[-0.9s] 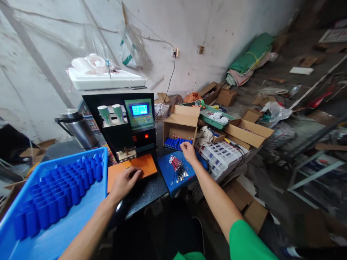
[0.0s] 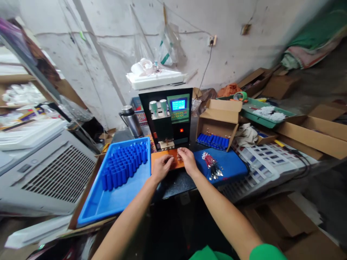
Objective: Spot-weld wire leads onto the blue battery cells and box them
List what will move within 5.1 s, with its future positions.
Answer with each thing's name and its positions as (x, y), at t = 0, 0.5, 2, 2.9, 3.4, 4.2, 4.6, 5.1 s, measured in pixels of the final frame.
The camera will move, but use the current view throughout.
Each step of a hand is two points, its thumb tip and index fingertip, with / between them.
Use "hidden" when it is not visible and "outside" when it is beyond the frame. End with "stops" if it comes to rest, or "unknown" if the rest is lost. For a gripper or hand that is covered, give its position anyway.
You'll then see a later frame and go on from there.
red and black wire lead: (178, 157) (176, 163) (179, 155) (173, 151) (172, 151) (172, 151) (175, 153) (178, 155)
left hand: (174, 158)/(175, 158) (171, 167)/(173, 167) (174, 156)/(173, 155) (174, 156)/(174, 154) (173, 156)/(173, 154) (173, 156)/(173, 154) (174, 157)/(173, 155) (170, 161)/(170, 162)
right hand: (179, 149)/(179, 151) (175, 161)/(178, 163) (179, 150)/(180, 153) (173, 149)/(172, 152) (172, 149)/(171, 152) (172, 149)/(172, 151) (174, 153)/(176, 158) (177, 150)/(178, 155)

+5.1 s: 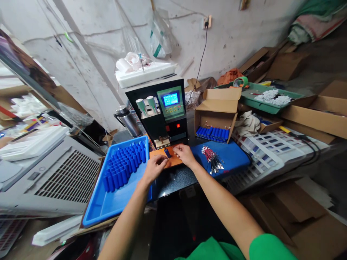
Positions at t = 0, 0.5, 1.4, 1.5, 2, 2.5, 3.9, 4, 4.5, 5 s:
left hand: (167, 159)/(168, 160) (170, 158)/(171, 159) (171, 162)/(172, 153) (172, 161)/(173, 153) (170, 153)/(169, 153) (170, 154)/(170, 153) (169, 155)/(170, 154) (169, 155)/(170, 153) (172, 155)/(171, 152) (172, 156)/(174, 156)
right hand: (173, 147)/(175, 153) (170, 156)/(169, 157) (175, 147)/(177, 150) (175, 147)/(177, 150) (175, 146)/(176, 149) (170, 146)/(172, 149) (167, 147)/(168, 150) (168, 148)/(167, 151) (183, 139)/(183, 141) (204, 129)/(203, 129)

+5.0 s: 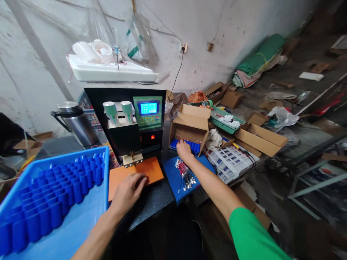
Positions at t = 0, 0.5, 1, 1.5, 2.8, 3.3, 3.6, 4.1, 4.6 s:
blue battery cell: hidden hidden hidden hidden hidden hidden (81, 205) (130, 175) (138, 173)
red and black wire lead: hidden hidden (178, 163) (189, 151) (144, 184) (143, 185) (143, 183) (146, 177) (149, 172)
left hand: (146, 179)/(147, 177) (146, 177)/(147, 177) (147, 176)/(146, 176) (148, 177)/(147, 175) (135, 186)/(137, 186) (73, 213)/(81, 194) (86, 207)/(85, 201) (137, 177)/(133, 174) (144, 175)/(142, 177)
right hand: (181, 145)/(179, 145) (181, 155)/(179, 157) (179, 160)/(178, 162) (189, 145)/(188, 148) (144, 178)/(148, 180) (143, 179)/(147, 182) (145, 177)/(147, 180) (148, 172)/(149, 175) (148, 169)/(149, 172)

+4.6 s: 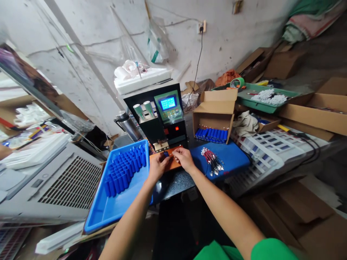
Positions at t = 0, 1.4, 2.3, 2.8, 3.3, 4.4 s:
red and black wire lead: (174, 155) (168, 152) (170, 155) (172, 157) (169, 162) (174, 154)
left hand: (170, 156)/(169, 158) (169, 157)/(169, 155) (167, 158)/(167, 153) (169, 166)/(170, 169) (167, 165)/(167, 165) (169, 155)/(169, 156)
right hand: (173, 152)/(174, 154) (166, 150)/(166, 153) (169, 153)/(172, 158) (169, 151)/(173, 156) (169, 159)/(171, 161) (173, 150)/(176, 154)

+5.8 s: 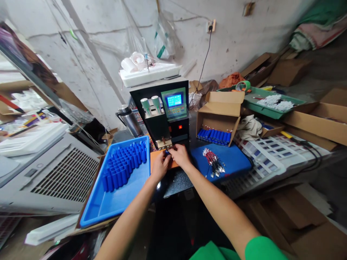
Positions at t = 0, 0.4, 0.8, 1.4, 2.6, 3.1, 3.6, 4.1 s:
left hand: (170, 154)/(171, 153) (170, 154)/(171, 153) (171, 154)/(172, 152) (173, 157)/(172, 155) (178, 155)/(177, 152) (205, 132)/(209, 128) (210, 132)/(211, 127) (209, 137)/(209, 130)

